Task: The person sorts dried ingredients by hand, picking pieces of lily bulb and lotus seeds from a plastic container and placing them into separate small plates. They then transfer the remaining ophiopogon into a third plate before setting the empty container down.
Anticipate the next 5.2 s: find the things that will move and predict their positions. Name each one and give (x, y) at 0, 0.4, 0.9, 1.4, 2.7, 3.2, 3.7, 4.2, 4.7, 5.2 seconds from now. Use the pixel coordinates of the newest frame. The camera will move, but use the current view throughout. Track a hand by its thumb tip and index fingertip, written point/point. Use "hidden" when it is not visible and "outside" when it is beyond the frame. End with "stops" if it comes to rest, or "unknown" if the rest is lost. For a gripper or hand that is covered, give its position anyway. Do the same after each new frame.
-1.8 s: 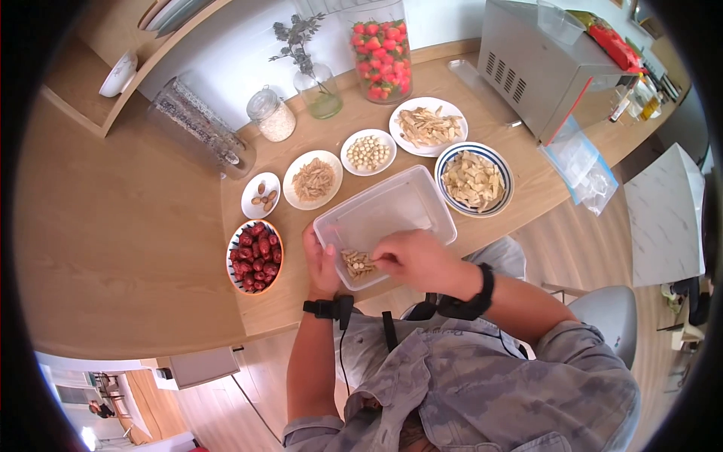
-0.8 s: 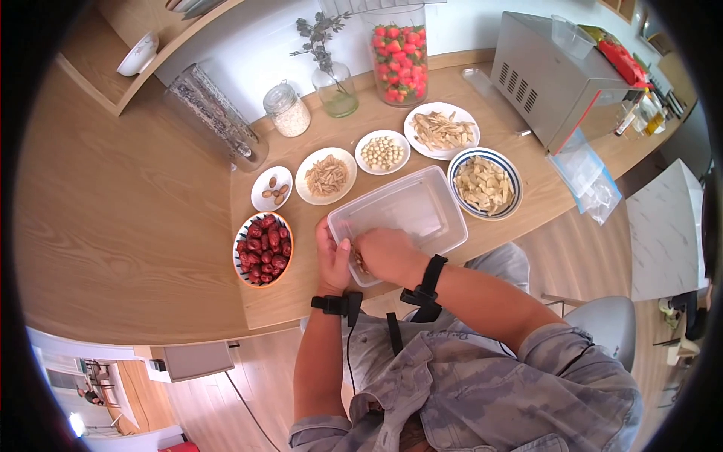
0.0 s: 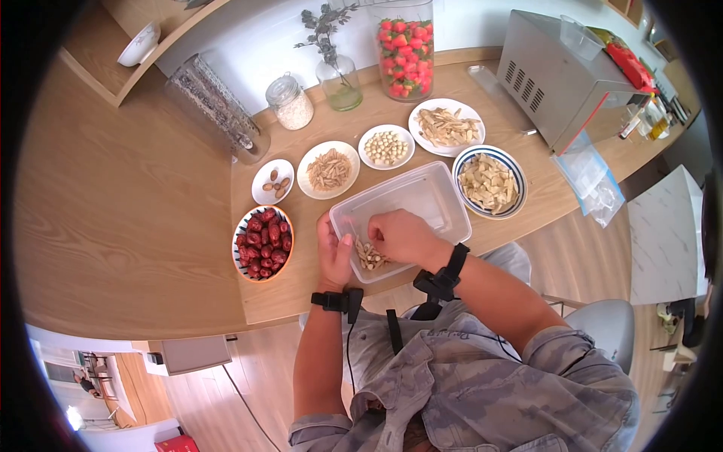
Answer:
handful of white lotus seeds: hidden hidden hidden hidden hidden hidden hidden hidden (377, 154) (409, 139)
right hand: (377, 241)/(378, 236) (375, 239)/(377, 239) (374, 246)/(378, 241) (369, 257)/(375, 252) (382, 258)/(385, 251) (376, 248)/(382, 243) (367, 260)/(378, 254) (362, 248)/(363, 255) (383, 123)/(370, 135) (411, 112)/(406, 125)

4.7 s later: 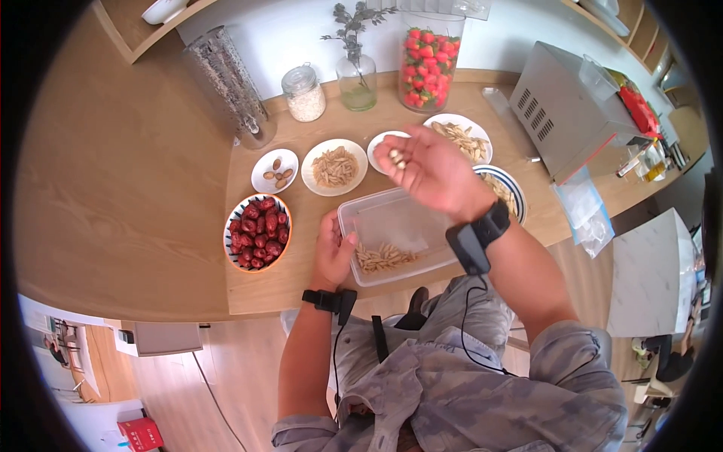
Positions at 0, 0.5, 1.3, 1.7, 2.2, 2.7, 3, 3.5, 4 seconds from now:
handful of white lotus seeds: (396, 158) (420, 149) hidden hidden hidden hidden hidden hidden hidden
handful of tan ophiopogon roots: (383, 258) (383, 258) (383, 258) (383, 258) (368, 257) (363, 250) (374, 238) (386, 217) (346, 145)
right hand: (407, 129)/(392, 138) (426, 122)/(418, 134) (416, 249)/(417, 247) (388, 243)/(376, 234) (366, 273)/(357, 250) (352, 269)/(346, 254) (365, 242)/(361, 238) (370, 195)/(375, 211) (332, 134)/(333, 144)

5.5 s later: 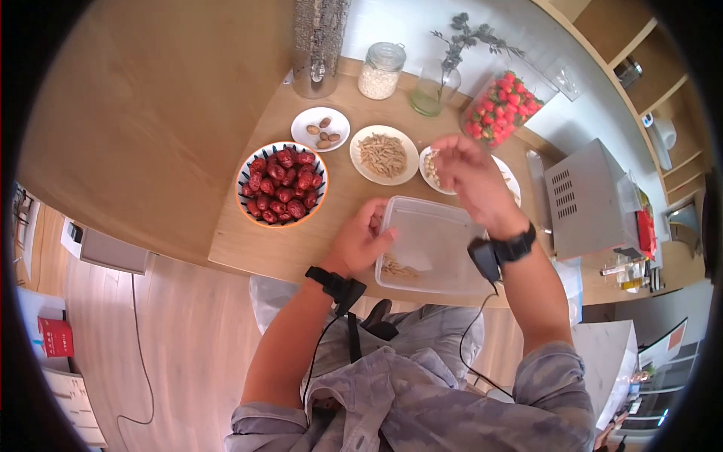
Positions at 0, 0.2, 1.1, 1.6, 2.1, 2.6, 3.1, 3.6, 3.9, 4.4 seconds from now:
handful of tan ophiopogon roots: (398, 268) (398, 268) (389, 261) (389, 261) (393, 256) (398, 257) (431, 246) (431, 157) (413, 151) hidden
right hand: (436, 162)/(431, 153) (429, 249)/(422, 242) (381, 274)/(382, 261) (381, 275)/(383, 266) (381, 271)/(383, 263) (384, 270)/(386, 269) (420, 229)/(416, 232) (431, 135)/(418, 140) (420, 123)/(408, 138) (430, 105)/(409, 121)

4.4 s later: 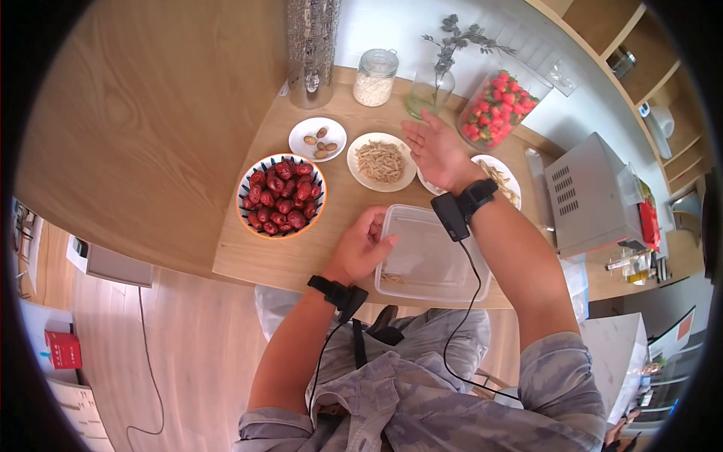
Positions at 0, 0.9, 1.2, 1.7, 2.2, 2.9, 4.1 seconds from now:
clear plastic container: (432, 254) (442, 255) (445, 258) (448, 223) (451, 157) (465, 215) (476, 157)
left hand: (393, 240)/(391, 214) (389, 235)/(386, 212) (392, 244)/(387, 215) (358, 216)/(364, 199) (373, 220)/(379, 219) (349, 208)/(365, 215) (364, 213)/(374, 221)
right hand: (423, 110)/(404, 127) (480, 292)/(500, 279) (477, 299)/(488, 283) (491, 285)/(493, 248) (451, 211)/(488, 168) (491, 271)/(489, 244) (475, 219)/(503, 191)

